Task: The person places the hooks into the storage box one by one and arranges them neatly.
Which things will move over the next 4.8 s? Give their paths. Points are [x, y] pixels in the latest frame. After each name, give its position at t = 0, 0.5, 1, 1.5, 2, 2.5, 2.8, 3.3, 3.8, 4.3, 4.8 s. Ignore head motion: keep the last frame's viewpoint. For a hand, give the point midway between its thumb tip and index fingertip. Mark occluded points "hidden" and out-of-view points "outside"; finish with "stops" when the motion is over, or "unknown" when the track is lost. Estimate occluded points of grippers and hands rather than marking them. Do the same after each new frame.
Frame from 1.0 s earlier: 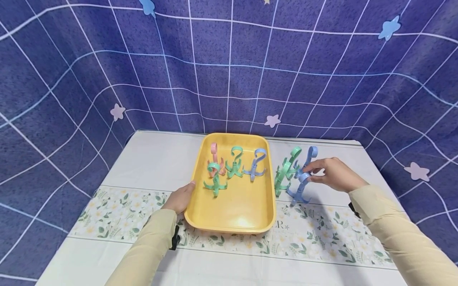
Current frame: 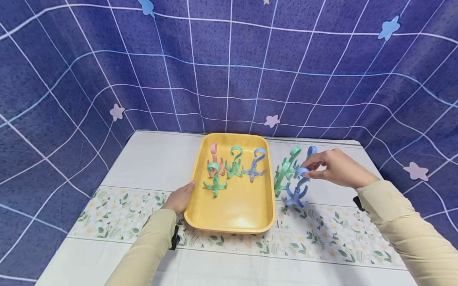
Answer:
blue plastic multi-prong hook: [298, 189] [292, 186] [277, 179] [259, 175] [246, 177] [239, 180] [238, 182] [235, 183] stops
right hand: [298, 173] [291, 170] [276, 162] [260, 159] [247, 161] [239, 165] [236, 167] [234, 170] [231, 170] [233, 169] [242, 167]

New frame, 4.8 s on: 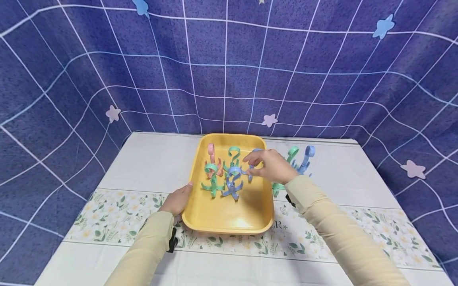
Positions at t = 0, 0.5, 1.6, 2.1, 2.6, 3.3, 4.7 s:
green plastic multi-prong hook: [277, 188] [277, 188] [277, 188] [279, 178] [281, 181] [286, 184] [272, 170]
right hand: [240, 167] [254, 160] [281, 160] [280, 165] [282, 170] [288, 171] [274, 155]

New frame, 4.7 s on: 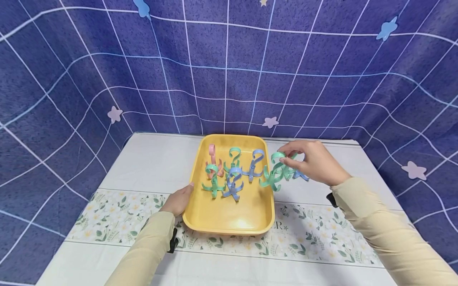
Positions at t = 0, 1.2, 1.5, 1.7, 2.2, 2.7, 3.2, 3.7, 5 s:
green plastic multi-prong hook: [273, 172] [255, 183] [254, 186] [253, 187] stops
blue plastic multi-prong hook: [302, 175] [302, 175] [302, 175] [302, 175] [302, 175] [302, 175] [302, 175] [302, 175] [305, 164]
right hand: [275, 157] [255, 168] [254, 171] [253, 173] [253, 177] [255, 178] [257, 178] [265, 174] [307, 153]

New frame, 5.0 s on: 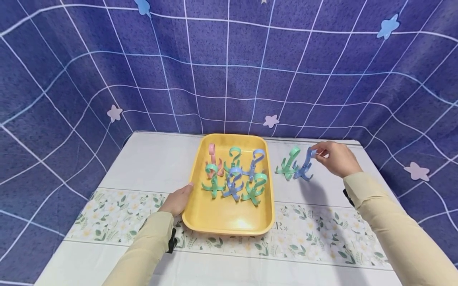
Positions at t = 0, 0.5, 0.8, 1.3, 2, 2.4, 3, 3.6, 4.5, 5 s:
blue plastic multi-prong hook: [306, 165] [306, 165] [308, 165] [308, 166] [310, 172] [310, 174] [309, 173] [299, 161] [254, 162] [229, 178]
right hand: [308, 153] [310, 150] [312, 153] [310, 157] [313, 160] [313, 162] [312, 157] [303, 143] [256, 141] [224, 159]

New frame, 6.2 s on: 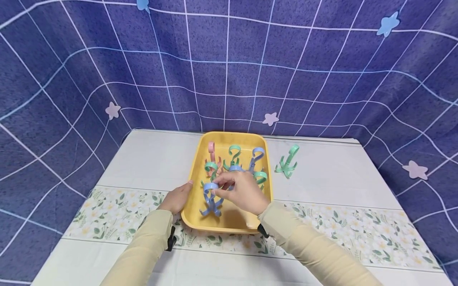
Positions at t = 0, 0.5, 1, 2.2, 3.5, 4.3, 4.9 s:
right hand: [207, 189] [209, 194] [209, 196] [248, 168] [295, 147] [290, 145] [290, 153]

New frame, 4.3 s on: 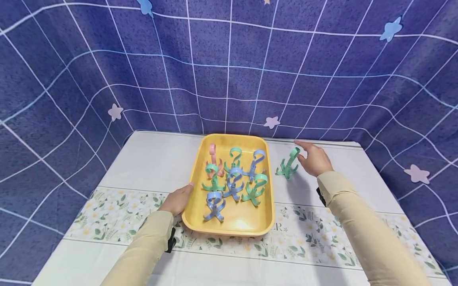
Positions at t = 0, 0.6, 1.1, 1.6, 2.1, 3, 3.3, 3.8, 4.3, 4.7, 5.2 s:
green plastic multi-prong hook: [289, 164] [290, 167] [293, 172] [294, 175] [296, 173] [271, 176] [260, 186] [247, 202] [242, 210] stops
right hand: [291, 148] [291, 156] [294, 159] [296, 160] [301, 157] [282, 156] [265, 169] [249, 187] [241, 197] [238, 202] [240, 203]

